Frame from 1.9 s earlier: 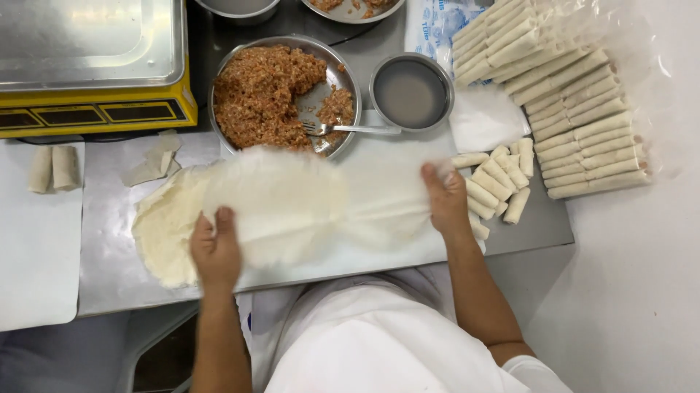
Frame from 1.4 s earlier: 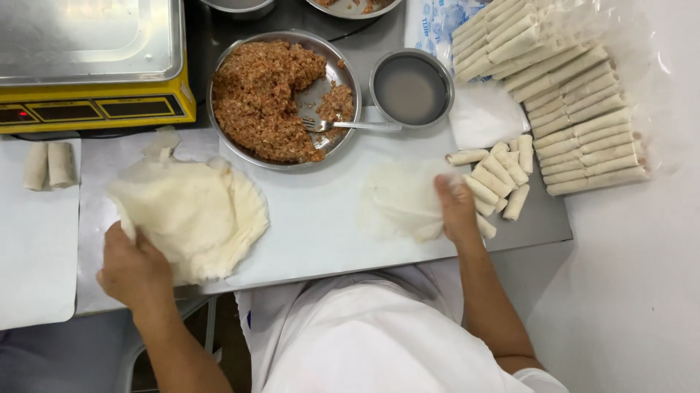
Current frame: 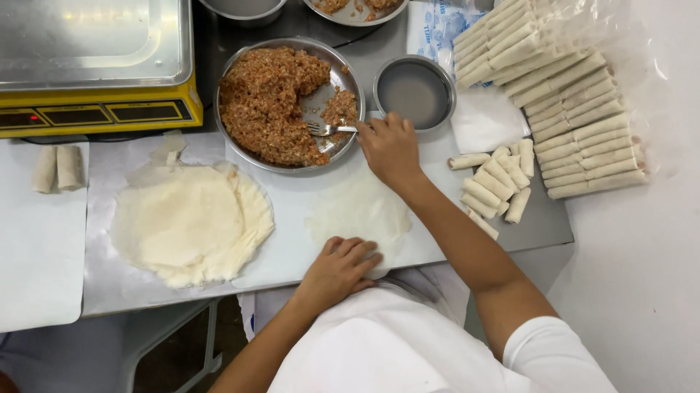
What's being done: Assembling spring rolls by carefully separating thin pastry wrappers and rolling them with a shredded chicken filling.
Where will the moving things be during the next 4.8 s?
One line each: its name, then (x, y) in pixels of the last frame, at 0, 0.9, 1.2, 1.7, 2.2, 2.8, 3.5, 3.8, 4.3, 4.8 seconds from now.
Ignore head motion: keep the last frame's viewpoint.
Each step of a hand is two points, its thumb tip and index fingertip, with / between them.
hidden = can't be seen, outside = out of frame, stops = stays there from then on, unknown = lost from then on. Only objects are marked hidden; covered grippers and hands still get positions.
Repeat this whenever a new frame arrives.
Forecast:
metal fork: (343, 129) (397, 218) (409, 230) (359, 147) (360, 131) stops
thin pastry wrapper / spring roll: (360, 216) (361, 216) (361, 216) (361, 213) (358, 209) (362, 211) (358, 203) (358, 202) (360, 233) (365, 225)
left hand: (369, 275)/(377, 254) (369, 273)/(370, 267) (371, 272)/(371, 266) (360, 240)/(362, 232) (356, 238)/(354, 235) (330, 249)/(331, 237) (357, 235)/(364, 226) (358, 233)/(365, 217) (357, 262)/(370, 250) (359, 256)/(360, 246)
right hand: (363, 140)/(360, 128) (419, 213)/(408, 211) (438, 230)/(428, 227) (382, 164)/(367, 152) (367, 235)/(368, 227) (367, 240)/(360, 227) (370, 233)/(368, 221) (369, 236)/(366, 225) (356, 243)/(344, 193) (376, 258)/(371, 236)

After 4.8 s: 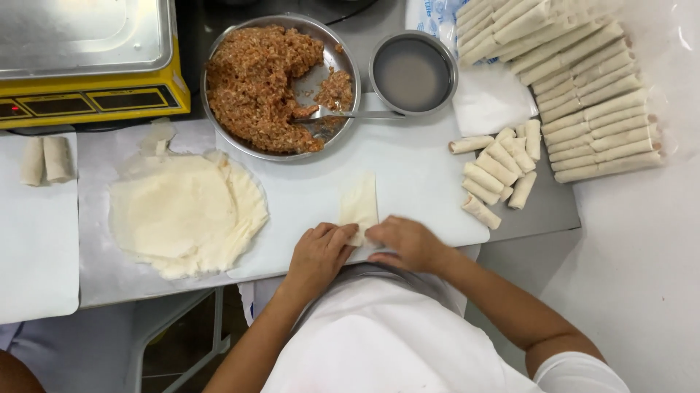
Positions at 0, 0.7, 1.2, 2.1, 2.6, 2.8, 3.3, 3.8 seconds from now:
thin pastry wrapper / spring roll: (359, 213) (358, 203) (360, 191) (360, 191) (366, 187) (411, 208) (530, 145) (530, 145)
thin pastry wrapper / spring roll: hidden hidden hidden hidden hidden hidden (220, 190) (335, 213)
thin pastry wrapper: (177, 212) (177, 212) (177, 212) (177, 212) (177, 212) (177, 212) (217, 194) (331, 215)
left hand: (353, 244)/(354, 234) (354, 232)/(353, 215) (351, 205)/(354, 198) (341, 176)/(341, 179) (357, 196)/(358, 176) (357, 230)/(361, 210) (249, 212)/(253, 210) (339, 209)/(337, 199)
right hand: (371, 247)/(366, 224) (363, 230)/(356, 224) (361, 212)/(359, 196) (367, 174)/(364, 164) (364, 198)/(366, 176) (427, 208)/(428, 199) (423, 197)/(420, 178) (363, 216)/(375, 222)

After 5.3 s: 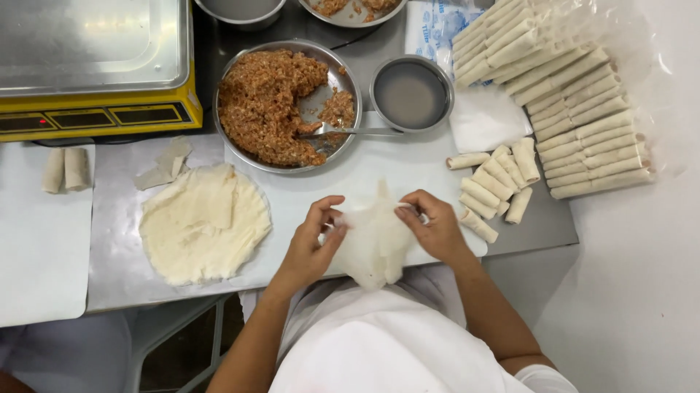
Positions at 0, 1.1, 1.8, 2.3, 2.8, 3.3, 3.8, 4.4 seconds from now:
metal fork: (352, 130) (352, 130) (352, 130) (352, 130) (352, 130) (336, 125) (328, 124) (397, 236)
thin pastry wrapper / spring roll: (374, 235) (385, 213) (409, 201) (365, 218) (357, 215) stops
thin pastry wrapper: (366, 235) (367, 215) (266, 221) (212, 228) stops
left hand: (347, 230)/(344, 198) (364, 211)/(366, 208) (265, 207)/(251, 196) (334, 196)/(332, 185) (326, 240)/(322, 227) (368, 271)/(372, 255) (364, 271)/(366, 264) (365, 273)/(367, 265)
right hand: (393, 211)/(395, 208) (386, 223)/(383, 199) (435, 168)/(425, 176) (389, 179)/(390, 177) (347, 187)/(351, 172) (355, 129)/(344, 121) (345, 114)/(341, 118) (417, 230)/(414, 229)

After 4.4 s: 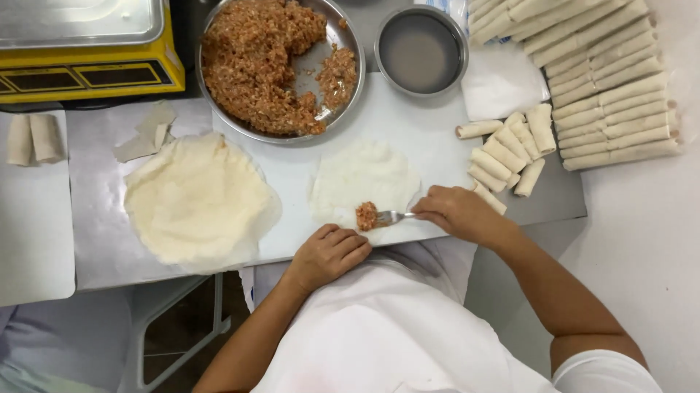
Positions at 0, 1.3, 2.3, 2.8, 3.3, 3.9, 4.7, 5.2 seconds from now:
metal fork: (402, 216) (342, 94) stops
thin pastry wrapper / spring roll: (364, 191) (359, 179) (355, 179) (361, 198) (362, 204) (358, 187) (360, 181) (360, 191)
left hand: (367, 253)/(369, 245) (355, 205)/(353, 197) (355, 209)/(357, 191) (354, 224)/(369, 209) (354, 235)/(362, 218) (352, 211)/(350, 201) (351, 190)/(356, 185) (351, 197)/(355, 186)
right hand: (422, 209)/(418, 207) (379, 201)/(377, 191) (373, 209)/(365, 195) (370, 222)/(362, 182) (372, 204)/(369, 156) (364, 214)/(360, 201) (360, 198)/(355, 176) (364, 198)/(362, 187)

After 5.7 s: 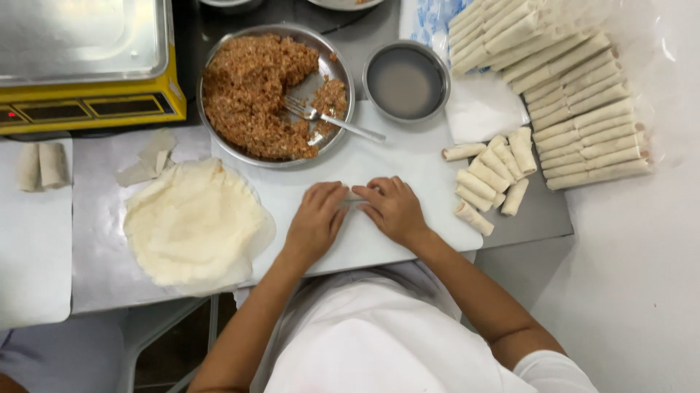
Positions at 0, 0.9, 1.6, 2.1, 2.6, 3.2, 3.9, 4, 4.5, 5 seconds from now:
metal fork: (335, 120) (335, 120) (335, 120) (335, 120) (335, 120) (347, 103) (389, 223) (391, 226) (327, 96) (395, 225)
thin pastry wrapper / spring roll: (355, 199) (415, 190) (507, 157) stops
thin pastry wrapper: (200, 228) (200, 228) (341, 237) (368, 201) (352, 208) (357, 205) stops
left hand: (344, 201)/(346, 184) (367, 204)/(361, 171) (292, 240)/(308, 245) (326, 199)/(318, 168) (350, 246)/(328, 209) (357, 260)/(362, 252) stops
right hand: (360, 200)/(355, 183) (421, 200)/(428, 187) (372, 227)/(376, 160) (404, 177)/(406, 167) (339, 184)/(344, 159) (372, 108)/(358, 105) (415, 212)/(402, 213) (419, 221)/(409, 222) (348, 105)/(342, 103) (420, 215)/(407, 215)

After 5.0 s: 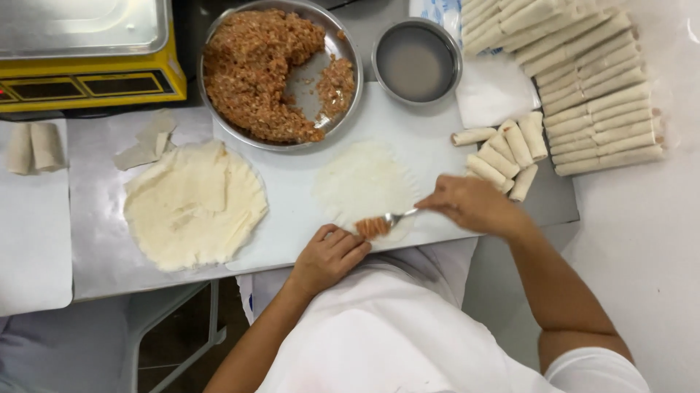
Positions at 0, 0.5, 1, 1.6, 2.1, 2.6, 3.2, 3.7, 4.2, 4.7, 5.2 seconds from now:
metal fork: (406, 214) (411, 211) (418, 216) (389, 175) (336, 100) stops
left hand: (366, 254)/(369, 247) (365, 242)/(366, 241) (364, 244)/(365, 242) (363, 246)/(364, 239) (362, 216)/(362, 200) (351, 217)/(350, 212) (346, 216)/(347, 207) (358, 219)/(367, 212) (339, 214)/(335, 211) (346, 213)/(347, 211) (341, 220)/(348, 210)
right hand: (429, 203)/(416, 204) (441, 209)/(429, 209) (447, 214)/(430, 215) (422, 187)/(417, 184) (369, 214)/(359, 187) (395, 211)/(389, 205) (373, 219)/(364, 204) (402, 217)/(398, 206) (411, 211)/(404, 189) (393, 212)/(389, 208) (368, 226)/(362, 209)

